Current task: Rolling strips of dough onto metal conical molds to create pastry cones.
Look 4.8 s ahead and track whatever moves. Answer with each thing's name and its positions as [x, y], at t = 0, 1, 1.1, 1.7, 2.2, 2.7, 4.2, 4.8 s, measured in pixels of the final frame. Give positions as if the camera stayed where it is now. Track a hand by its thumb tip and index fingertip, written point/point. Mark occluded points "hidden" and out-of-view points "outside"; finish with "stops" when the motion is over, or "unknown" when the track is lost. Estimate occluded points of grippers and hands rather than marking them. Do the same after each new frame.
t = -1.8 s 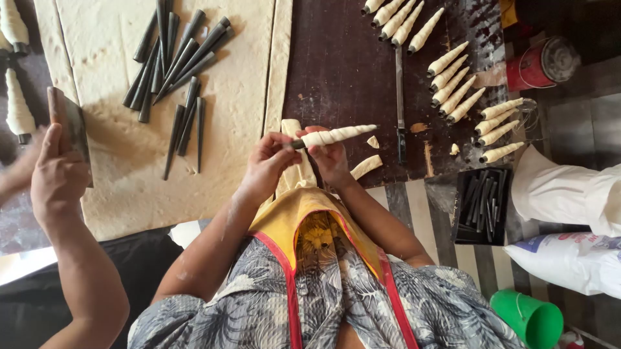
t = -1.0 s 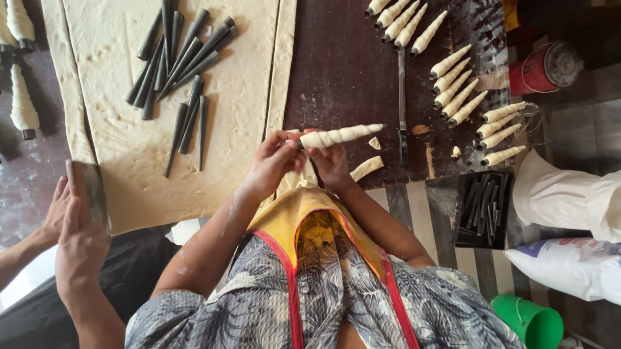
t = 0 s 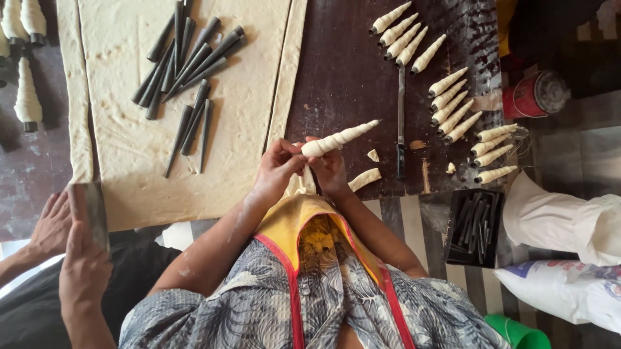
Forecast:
metal cone mold wrapped with dough: [338, 140] [309, 150] [284, 117] [336, 132] [409, 130] [459, 86] [426, 69] [426, 69]
metal cone mold: hidden hidden hidden hidden hidden hidden [137, 61] [258, 120]
long strip of dough: [303, 179] [290, 186] [291, 173] [314, 189] [322, 162] [322, 162] [264, 145] [278, 163]
left hand: [301, 155]/[296, 152] [291, 164]/[287, 149] [273, 138]/[265, 127] [323, 154]/[315, 131] [384, 146]/[384, 132] [424, 102]/[433, 86] [143, 65]/[123, 38] [261, 144]/[258, 139]
right hand: [313, 158]/[310, 140] [286, 177]/[284, 173] [284, 178]/[279, 174] [313, 157]/[310, 151] [378, 165]/[388, 153] [401, 175]/[399, 167] [298, 114]/[299, 113] [291, 143]/[300, 117]

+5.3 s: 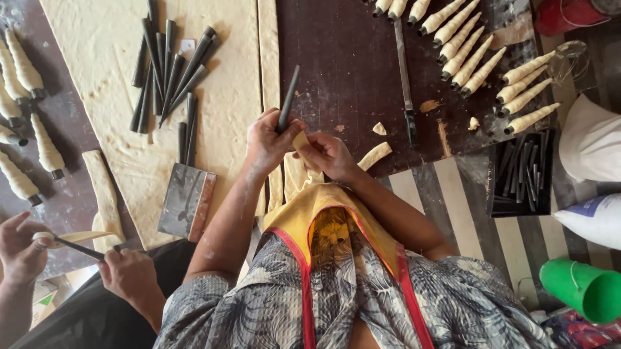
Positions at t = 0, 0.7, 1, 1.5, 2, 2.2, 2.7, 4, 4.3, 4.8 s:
metal cone mold: [288, 99] [311, 139] [308, 146] [308, 143] [306, 145] [315, 142] [322, 146] [328, 130] [331, 130] [336, 126]
long strip of dough: [301, 170] [312, 170] [316, 166] [322, 164] [321, 165] [321, 166] [323, 171] [319, 167] [330, 167] [328, 166]
left hand: [301, 124]/[297, 123] [294, 155]/[296, 143] [298, 158]/[297, 147] [297, 165]/[301, 155] [297, 162]/[297, 146] [299, 163]/[306, 160] [302, 161]/[304, 160] [298, 153]/[298, 149] stops
right hand: [303, 147]/[298, 145] [324, 134]/[319, 128] [330, 132]/[324, 129] [331, 124]/[322, 122] [334, 128]/[322, 121] [331, 131]/[320, 125] [330, 136]/[320, 124] [320, 141]/[313, 129] stops

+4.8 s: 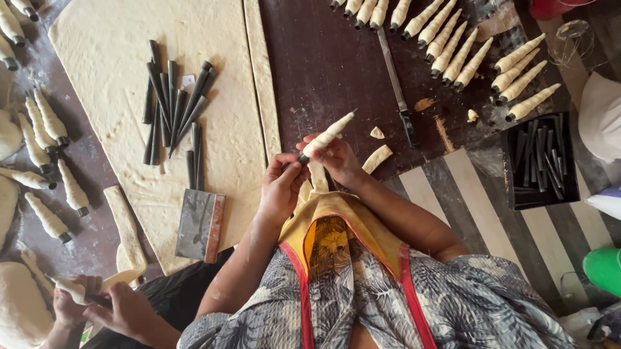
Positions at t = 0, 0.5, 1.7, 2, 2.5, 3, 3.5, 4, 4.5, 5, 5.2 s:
metal cone mold: [327, 136] [329, 131] [327, 130] [328, 137] [329, 131] [326, 132] [320, 134] [290, 141] [292, 122] [315, 85] [320, 56]
long strip of dough: [316, 176] [315, 180] [309, 185] [308, 188] [311, 185] [310, 187] [312, 184] [306, 187] [298, 178] [308, 178] [308, 178]
left hand: [293, 163]/[293, 159] [298, 159]/[297, 155] [301, 159]/[298, 160] [305, 162]/[297, 161] [301, 161]/[297, 158] [296, 161]/[297, 162] [302, 167]/[292, 163] [297, 158]/[286, 160] [296, 138]/[281, 132] [315, 113]/[303, 96] [316, 82]/[307, 67]
right hand: [314, 153]/[307, 140] [315, 151]/[306, 138] [315, 155]/[306, 143] [313, 160]/[304, 145] [313, 158]/[304, 146] [314, 161]/[303, 146] [313, 162]/[310, 163] [300, 175]/[294, 166] [294, 151]/[285, 143] [320, 126]/[317, 121] [329, 122]/[329, 104]

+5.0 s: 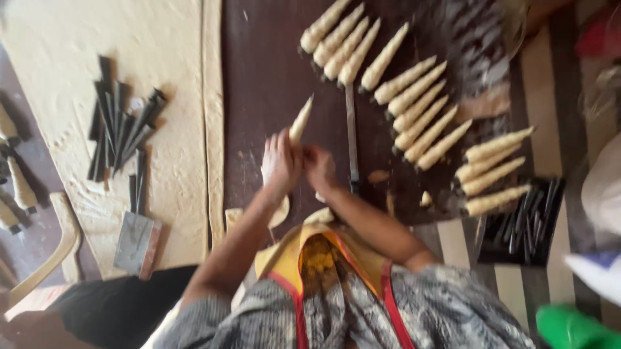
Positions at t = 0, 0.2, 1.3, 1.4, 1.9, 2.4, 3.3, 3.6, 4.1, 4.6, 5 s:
metal cone mold: [300, 122] [307, 91] [312, 19] stops
metal cone mold: hidden hidden [162, 111] [157, 113] [282, 170] [281, 175] [282, 184] [288, 178] [294, 171] [296, 166] [294, 171]
long strip of dough: [279, 212] [279, 212] [273, 212] [268, 205] [275, 194] [269, 207] [293, 186] [289, 189] stops
left hand: [297, 147]/[287, 129] [302, 115]/[294, 100] [171, 112]/[165, 99] [169, 103]/[159, 97] [269, 202]/[270, 179] [269, 192]/[268, 180] [272, 193]/[285, 188] [278, 196]/[288, 190] [280, 191]/[283, 185] [276, 192]/[274, 187] [275, 184]/[274, 182]
right hand: [302, 155]/[300, 150] [310, 155]/[313, 137] [302, 157]/[299, 154] [309, 148]/[299, 145] [303, 146]/[297, 141] [298, 156]/[293, 157] [303, 157]/[296, 152] [302, 160]/[293, 152] [303, 162]/[292, 152] [299, 167]/[288, 159] [299, 166]/[291, 157]

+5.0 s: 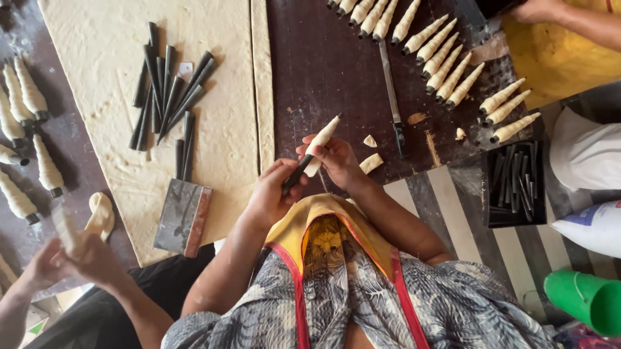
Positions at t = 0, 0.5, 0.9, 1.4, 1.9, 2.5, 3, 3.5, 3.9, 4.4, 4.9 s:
metal cone mold: [311, 153] [311, 150] [316, 149] [319, 145] [324, 140] [324, 141] [324, 141] [324, 140] [317, 131] [273, 142] [281, 134]
long strip of dough: [312, 168] [306, 168] [288, 189] [286, 195] [285, 200] [283, 196] [287, 191] [287, 192] [286, 193] [273, 204] [280, 193]
left hand: [293, 166]/[292, 164] [286, 162]/[289, 159] [289, 160]/[287, 158] [286, 157]/[287, 154] [283, 157]/[285, 155] [286, 160]/[287, 157] [290, 158]/[287, 157] [292, 161]/[289, 157] [286, 158]/[285, 156] [282, 166]/[273, 150] [281, 148]/[267, 139]
right hand: [317, 148]/[307, 140] [315, 149]/[306, 139] [312, 156]/[305, 141] [312, 156]/[306, 140] [309, 154]/[303, 141] [305, 159]/[297, 145] [303, 162]/[297, 145] [304, 164]/[300, 159] [300, 160]/[289, 150] [277, 176]/[276, 170] [278, 159]/[271, 143]

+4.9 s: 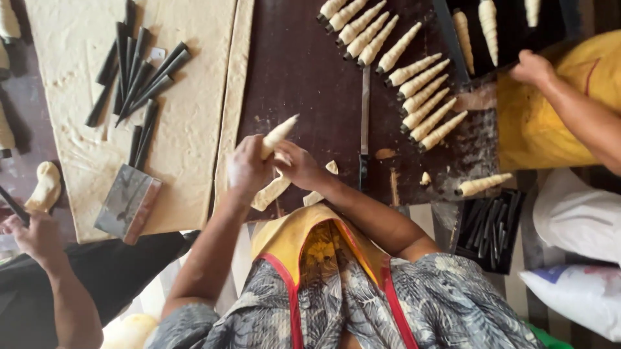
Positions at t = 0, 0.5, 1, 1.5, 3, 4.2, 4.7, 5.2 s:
metal cone mold: [278, 136] [313, 95] outside [276, 1] stops
metal cone mold: [152, 93] [152, 93] [152, 93] [105, 114] [238, 157] [245, 169] [233, 176] [233, 174]
long strip of dough: [271, 192] [281, 193] [281, 193] [259, 207] [263, 177] [264, 175] [259, 176] [260, 173]
left hand: [273, 150]/[261, 139] [298, 123]/[292, 111] [315, 15]/outside [163, 120]/[154, 106] [240, 176]/[240, 165] [242, 178]/[257, 178] [247, 178]/[263, 179] [246, 177]/[264, 180]
right hand: [270, 160]/[265, 144] [300, 145]/[306, 128] [321, 164]/[320, 155] [282, 181]/[289, 171] [282, 152]/[278, 146] [290, 149]/[282, 142] stops

